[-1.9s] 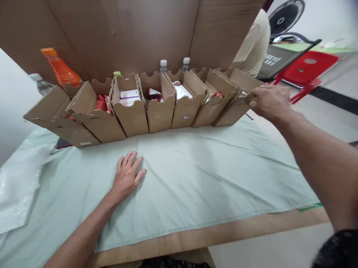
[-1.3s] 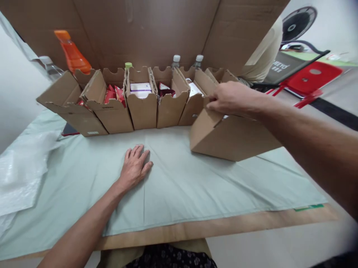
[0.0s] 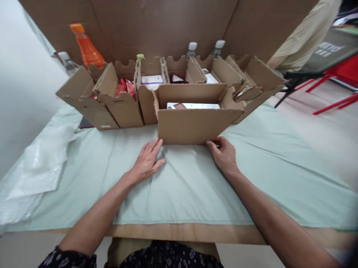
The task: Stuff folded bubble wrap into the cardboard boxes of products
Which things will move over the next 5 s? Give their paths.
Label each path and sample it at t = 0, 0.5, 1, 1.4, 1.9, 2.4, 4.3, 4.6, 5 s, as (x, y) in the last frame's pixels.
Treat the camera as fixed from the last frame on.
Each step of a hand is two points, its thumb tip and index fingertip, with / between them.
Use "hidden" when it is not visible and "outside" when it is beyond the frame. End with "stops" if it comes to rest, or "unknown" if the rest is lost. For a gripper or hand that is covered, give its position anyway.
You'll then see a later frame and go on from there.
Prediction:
long bubble wrap sheet: hidden hidden hidden hidden (37, 157) (37, 157) (127, 177) (171, 185) (190, 170)
short bubble wrap sheet: (51, 143) (51, 143) (56, 139) (69, 147) (155, 185) (155, 176) (77, 156) stops
left hand: (163, 159)/(162, 141) (134, 175)/(139, 164) (54, 131)/(52, 130) (37, 134)/(41, 142) (158, 180)/(155, 174) (128, 184)/(131, 180) (88, 152)/(118, 157) (135, 173)/(131, 171) (122, 171)/(121, 165)
right hand: (209, 141)/(211, 141) (197, 169)/(190, 155) (198, 168)/(192, 156) (199, 167)/(195, 160) (173, 168)/(170, 169) (173, 163)/(177, 164) (124, 175)/(127, 167) (175, 173)/(178, 175) (212, 159)/(216, 158)

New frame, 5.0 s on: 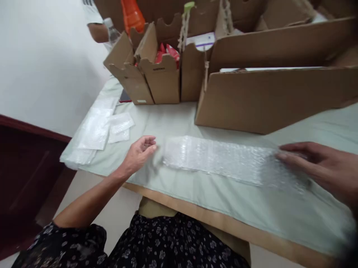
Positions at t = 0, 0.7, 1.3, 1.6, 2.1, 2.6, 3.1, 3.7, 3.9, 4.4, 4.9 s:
long bubble wrap sheet: (232, 162) (229, 162) (227, 162) (223, 162) (219, 161) (247, 186) (282, 242) (221, 177) stops
short bubble wrap sheet: (120, 126) (109, 112) (105, 122) stops
left hand: (156, 146)/(155, 141) (110, 115)/(116, 108) (174, 161)/(179, 154) (187, 161)/(188, 158) (188, 166)/(188, 158) (190, 161)/(193, 156) (191, 165)/(196, 167) (185, 151)/(190, 128) (215, 190)/(223, 162) (198, 179)/(200, 152) (176, 172)/(179, 151)

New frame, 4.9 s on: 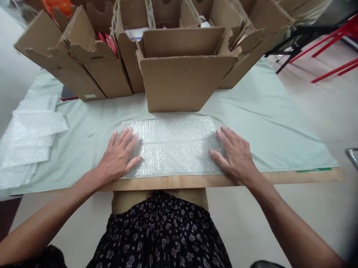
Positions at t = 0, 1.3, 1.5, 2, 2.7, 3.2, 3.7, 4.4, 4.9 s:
long bubble wrap sheet: (172, 146) (173, 140) (172, 139) (166, 146) (139, 158) (129, 139) (129, 141) (130, 150) (129, 148)
left hand: (140, 155)/(139, 136) (133, 137)/(130, 139) (131, 138)/(125, 129) (117, 129)/(117, 127) (134, 173)/(142, 155) (130, 166)/(136, 162) (129, 169)/(133, 169) (132, 173)/(133, 171) (131, 170)/(130, 164)
right hand: (208, 149)/(211, 132) (212, 140)/(214, 139) (211, 139)/(217, 129) (202, 155)/(201, 145) (160, 185)/(151, 176) (145, 151)/(145, 135) (151, 165)/(140, 158) (150, 163)/(145, 157) (147, 165)/(142, 164)

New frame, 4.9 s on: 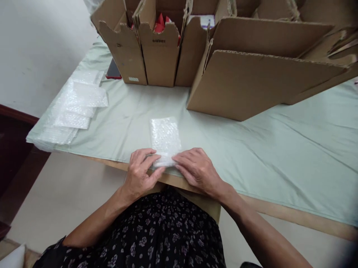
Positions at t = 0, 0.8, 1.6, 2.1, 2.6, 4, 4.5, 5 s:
cardboard box holding a white carton: (263, 72) (263, 72) (263, 72) (263, 72) (276, 67) (260, 71) (255, 74) (266, 65)
long bubble wrap sheet: (166, 141) (176, 149) (198, 162) (309, 119) hidden (218, 49) (222, 51) (225, 53)
left hand: (161, 163)/(161, 157) (155, 157)/(149, 140) (194, 177)/(195, 163) (227, 77)/(234, 50) (222, 76)/(232, 72) (219, 73)/(240, 59) (224, 68)/(235, 59) (208, 86)/(200, 50)
right hand: (177, 164)/(171, 161) (181, 154)/(177, 148) (197, 160)/(199, 159) (317, 126)/(315, 119) unknown

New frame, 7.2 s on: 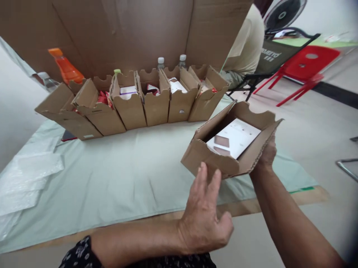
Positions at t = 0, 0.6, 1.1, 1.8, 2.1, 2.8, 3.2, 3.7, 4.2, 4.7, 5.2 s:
cardboard box holding a white carton: (232, 141) (241, 114) (246, 101) (226, 89) stops
cardboard box holding red and clear snack packets: (207, 93) (207, 93) (207, 93) (207, 93) (207, 98) (239, 165) (183, 137) (149, 118) stops
short bubble wrap sheet: (38, 167) (38, 167) (38, 167) (38, 167) (38, 167) (38, 167) (38, 167) (38, 167) (38, 167) (38, 167) (69, 158)
left hand: (222, 214)/(217, 168) (199, 170)/(205, 162) (187, 167)/(189, 158) (188, 166)/(190, 158) (182, 155)/(180, 144) (175, 148)/(183, 147) (153, 156)/(151, 145) (126, 144)/(124, 137) (126, 145)/(125, 135) (21, 160)/(19, 157) (40, 153)/(39, 153)

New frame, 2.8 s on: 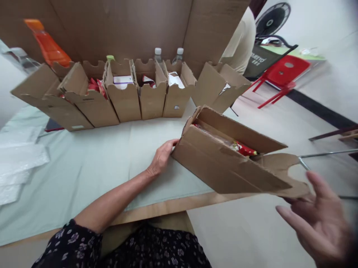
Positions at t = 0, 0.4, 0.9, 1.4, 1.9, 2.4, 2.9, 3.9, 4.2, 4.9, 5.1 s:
cardboard box holding red and clear snack packets: (229, 156) (180, 130) (145, 110) (144, 108) stops
short bubble wrap sheet: (23, 159) (23, 159) (23, 159) (23, 159) (23, 159) (57, 150) (139, 160) (145, 163) (157, 153) (150, 155) (153, 154)
left hand: (171, 141)/(178, 140) (149, 148)/(147, 137) (120, 136)/(118, 129) (120, 138)/(118, 127) outside (21, 142)/(20, 142) (136, 141)/(130, 144) (141, 145)/(138, 148) (134, 155)/(140, 152) (128, 147)/(130, 143) (134, 152)/(137, 153)

